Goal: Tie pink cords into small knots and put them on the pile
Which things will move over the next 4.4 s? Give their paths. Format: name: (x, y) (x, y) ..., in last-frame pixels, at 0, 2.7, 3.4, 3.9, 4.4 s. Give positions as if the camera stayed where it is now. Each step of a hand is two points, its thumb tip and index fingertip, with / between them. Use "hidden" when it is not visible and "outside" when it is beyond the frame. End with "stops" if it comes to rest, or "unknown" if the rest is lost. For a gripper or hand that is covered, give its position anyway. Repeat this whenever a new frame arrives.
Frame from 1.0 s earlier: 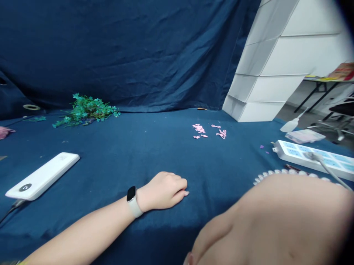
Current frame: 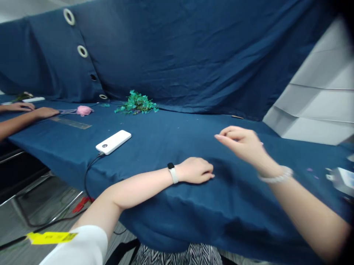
left hand: (213, 175)/(207, 174) (189, 160)/(182, 149) (186, 154)/(172, 147) (191, 157)/(185, 149) (184, 162)/(171, 148)
right hand: (215, 139)/(227, 151) (175, 172)/(166, 162) (176, 172)/(163, 170) (175, 172)/(164, 164) (176, 173)/(165, 165)

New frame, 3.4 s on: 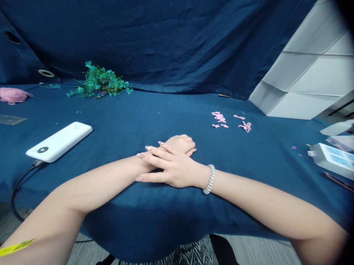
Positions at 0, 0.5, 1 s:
left hand: (168, 150)/(148, 142) (175, 152)/(167, 140) (167, 159)/(147, 143)
right hand: (157, 174)/(136, 177) (156, 174)/(139, 166) (157, 176)/(140, 168)

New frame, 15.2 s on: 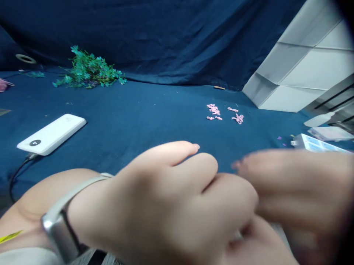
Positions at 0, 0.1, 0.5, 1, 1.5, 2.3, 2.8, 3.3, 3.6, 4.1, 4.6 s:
small knotted pink cord: (210, 118) (210, 118) (210, 118) (206, 117) (188, 140) (188, 139) (188, 138) (188, 141) (188, 143) stops
left hand: (234, 220)/(272, 243) (224, 208)/(212, 211) (193, 170)/(193, 166) (188, 148)/(191, 140) (189, 142)/(188, 142) (187, 137)/(186, 142) (187, 138)/(183, 144) (188, 141)/(186, 144) (187, 143)/(185, 146) (187, 145)/(185, 147) (185, 146)/(184, 148)

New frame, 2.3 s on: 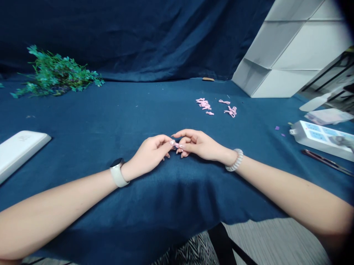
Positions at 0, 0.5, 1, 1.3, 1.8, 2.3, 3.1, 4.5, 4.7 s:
left hand: (174, 142)/(175, 148) (175, 143)/(172, 150) (176, 147)/(175, 150) (175, 150)/(174, 152) (175, 151)/(175, 154) (174, 152)/(174, 155) (176, 152)/(175, 153) (180, 152)/(177, 147) (179, 149)/(177, 150)
right hand: (177, 147)/(173, 139) (175, 150)/(176, 152) (175, 150)/(178, 153) (177, 152)/(178, 155) (177, 153)/(179, 156) (178, 153)/(177, 156) (178, 152)/(178, 156) (177, 151)/(177, 153) (177, 150)/(176, 152)

